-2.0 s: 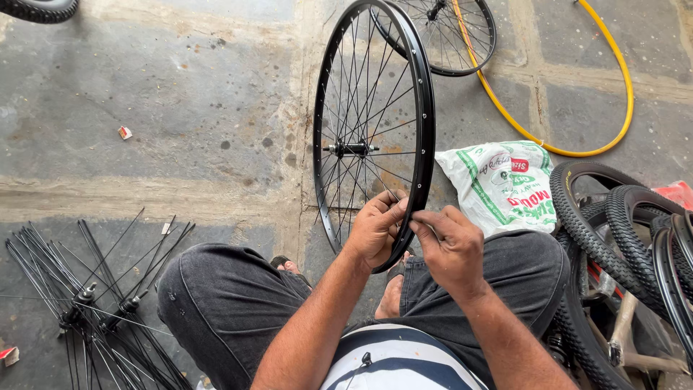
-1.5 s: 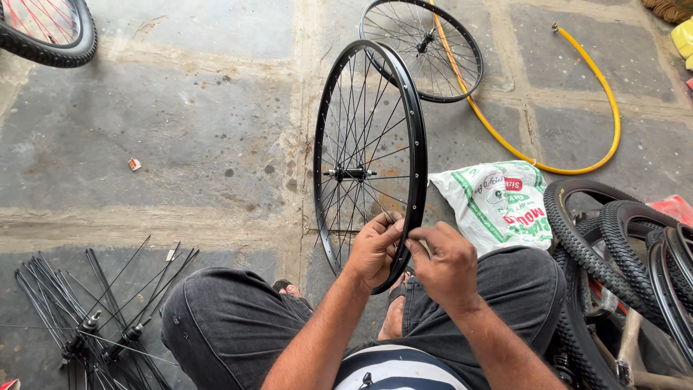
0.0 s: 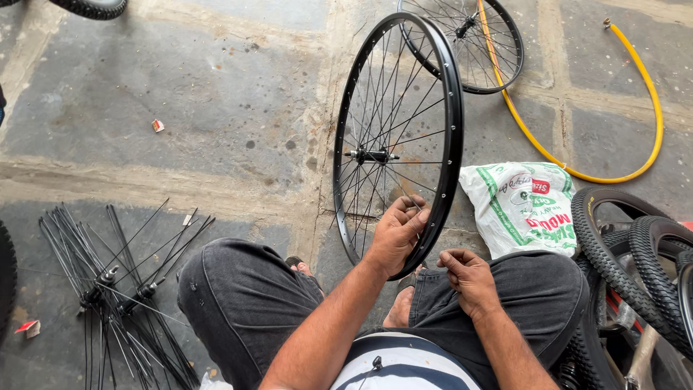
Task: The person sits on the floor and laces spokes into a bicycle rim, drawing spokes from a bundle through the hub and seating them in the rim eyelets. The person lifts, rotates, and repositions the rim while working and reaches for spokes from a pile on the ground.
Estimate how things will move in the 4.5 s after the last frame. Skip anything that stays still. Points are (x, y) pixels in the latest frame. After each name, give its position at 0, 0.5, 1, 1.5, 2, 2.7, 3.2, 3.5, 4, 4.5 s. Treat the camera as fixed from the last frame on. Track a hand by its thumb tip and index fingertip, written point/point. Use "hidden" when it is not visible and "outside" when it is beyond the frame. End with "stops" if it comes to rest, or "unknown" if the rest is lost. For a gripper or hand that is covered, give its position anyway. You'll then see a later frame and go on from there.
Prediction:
black bicycle wheel with hub and spokes: (383, 153) (386, 152) (385, 151) (378, 142) (369, 141) (368, 141) (367, 142) stops
left hand: (421, 211)/(420, 200) (429, 209)/(426, 199) (430, 213)/(428, 202) (377, 177)/(370, 179) (357, 169)/(356, 171) (347, 182)/(335, 183) (352, 178)/(344, 163) (348, 175)/(336, 155) (349, 175)/(351, 175) (339, 193)/(329, 172)
right hand: (444, 253)/(442, 255) (461, 231)/(461, 233) (460, 96)/(472, 111) (427, 75)/(445, 86) (409, 73)/(428, 83) (399, 79)/(418, 85) (396, 80)/(415, 90) (394, 80)/(413, 88) (392, 79)/(412, 87) (397, 85)/(416, 91)

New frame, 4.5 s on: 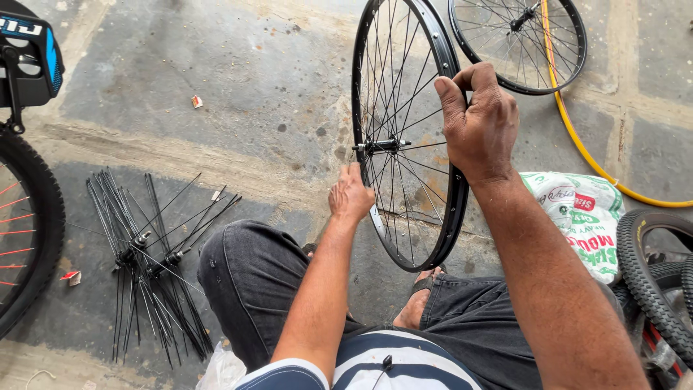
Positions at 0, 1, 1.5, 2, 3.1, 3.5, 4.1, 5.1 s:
black bicycle wheel with hub and spokes: (395, 140) (427, 134) (419, 147) stops
left hand: (364, 186)/(357, 164) (456, 207)/(459, 204) (455, 222)/(458, 217) (450, 216)/(453, 210) (441, 218)/(439, 202) (443, 221)/(440, 205) (450, 219)/(446, 200) (449, 217)/(446, 200)
right hand: (437, 81)/(457, 89) (530, 59)/(538, 74) (538, 158)/(531, 162) (480, 253)/(481, 243) (455, 241)/(461, 230) (444, 289)/(439, 274) (444, 288)/(439, 293) (487, 231)/(483, 227)

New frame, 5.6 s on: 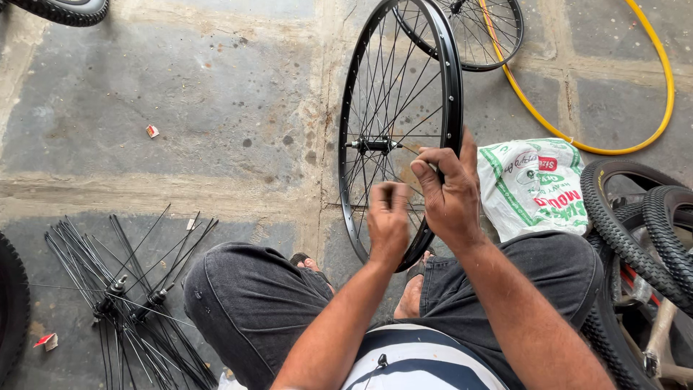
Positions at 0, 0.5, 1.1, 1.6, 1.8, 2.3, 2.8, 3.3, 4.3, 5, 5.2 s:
black bicycle wheel with hub and spokes: (386, 141) (387, 138) (393, 144) (396, 150) (396, 150) (395, 148) (391, 149) (393, 147) (387, 146) stops
left hand: (404, 189)/(399, 189) (404, 204)/(401, 197) (421, 212)/(422, 207) (430, 210)/(429, 205) (429, 209)/(428, 203) (427, 211)/(428, 201) (430, 208)/(429, 196) (436, 208)/(435, 195) (433, 211)/(431, 196) (439, 205)/(435, 195) (390, 172)/(392, 176)
right hand: (413, 165)/(421, 161) (417, 155)/(423, 151) (462, 157)/(462, 156) (451, 243)/(451, 232) (445, 233)/(446, 224) (444, 224)/(449, 219) (455, 230)/(463, 217) (483, 161)/(486, 146) (428, 145)/(453, 119) (431, 142)/(455, 113) (430, 139)/(455, 110)

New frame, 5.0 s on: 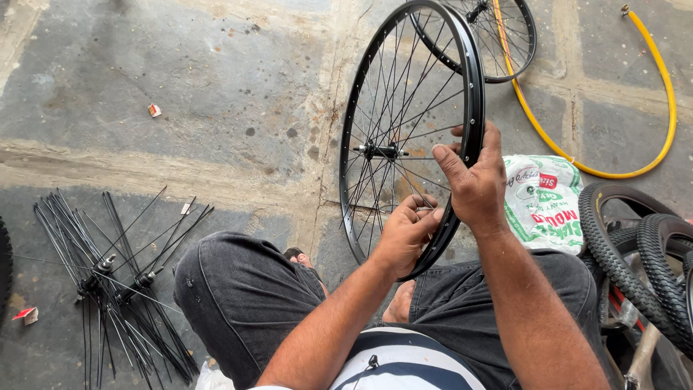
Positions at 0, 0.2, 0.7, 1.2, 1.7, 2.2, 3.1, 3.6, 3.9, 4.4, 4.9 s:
black bicycle wheel with hub and spokes: (394, 146) (394, 145) (395, 144) (400, 141) (400, 145) (390, 141) (354, 152) (355, 152) (358, 152) stops
handful of small silver spoke nipples: hidden hidden hidden hidden hidden hidden (406, 300) (415, 290) (419, 285) (426, 278) (431, 288)
left hand: (439, 213)/(435, 202) (393, 175)/(394, 179) (394, 188)/(392, 184) (394, 187)/(401, 201) (414, 216)/(396, 192) (393, 221)/(396, 216) (307, 209)/(321, 210) (317, 214)/(329, 215) (323, 216)/(333, 214) (328, 215)/(341, 212) (334, 218)/(346, 208)
right hand: (438, 149)/(465, 122) (438, 147)/(465, 120) (438, 143)/(464, 120) (458, 137)/(479, 111) (446, 131)/(471, 106) (405, 115)/(449, 82) (405, 307)/(416, 302) (419, 290)/(423, 284) (404, 292)/(403, 287) (423, 283)/(446, 271) (421, 291)/(420, 269)

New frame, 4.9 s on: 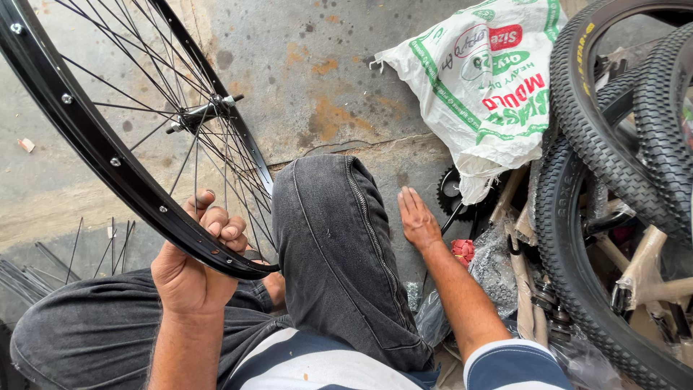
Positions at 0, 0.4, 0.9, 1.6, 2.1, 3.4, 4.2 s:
handful of small silver spoke nipples: (414, 206) (421, 213) (429, 223) (420, 215) (427, 216) (425, 207) hidden
left hand: (180, 224)/(208, 197) (181, 223)/(208, 196) (180, 209)/(204, 189) (176, 213)/(200, 204) (176, 215)/(201, 204) (192, 222)/(219, 195) (178, 228)/(208, 207)
right hand: (406, 211)/(399, 189) (409, 210)/(409, 207) (429, 209)/(429, 204) (418, 201)/(418, 195) (420, 206)/(423, 204) (416, 209)/(427, 208) (442, 170)/(439, 173)

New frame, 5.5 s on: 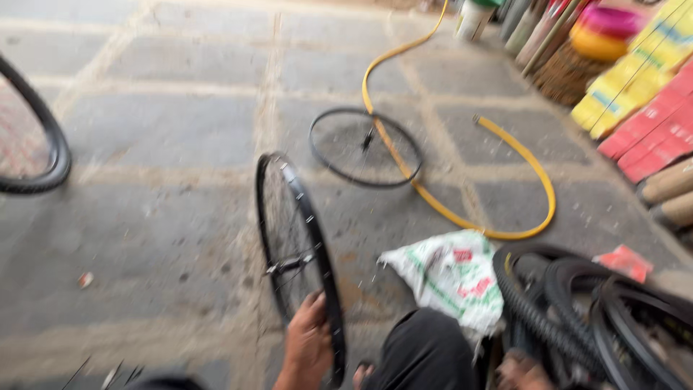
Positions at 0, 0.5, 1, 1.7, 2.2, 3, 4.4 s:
handful of small silver spoke nipples: hidden (388, 335) hidden hidden (381, 369) (381, 375) hidden
left hand: (322, 295)/(333, 290) (344, 307)/(343, 299) (346, 304)/(345, 296) (338, 300)/(339, 287) (348, 301)/(345, 289) (347, 307)/(346, 292) (338, 308)/(339, 289)
right hand: (508, 330)/(503, 332) (393, 341)/(390, 332) (356, 325)/(354, 313) (371, 316)/(373, 318) (387, 371)/(389, 374) (393, 373)/(386, 367) (364, 297)/(361, 295)

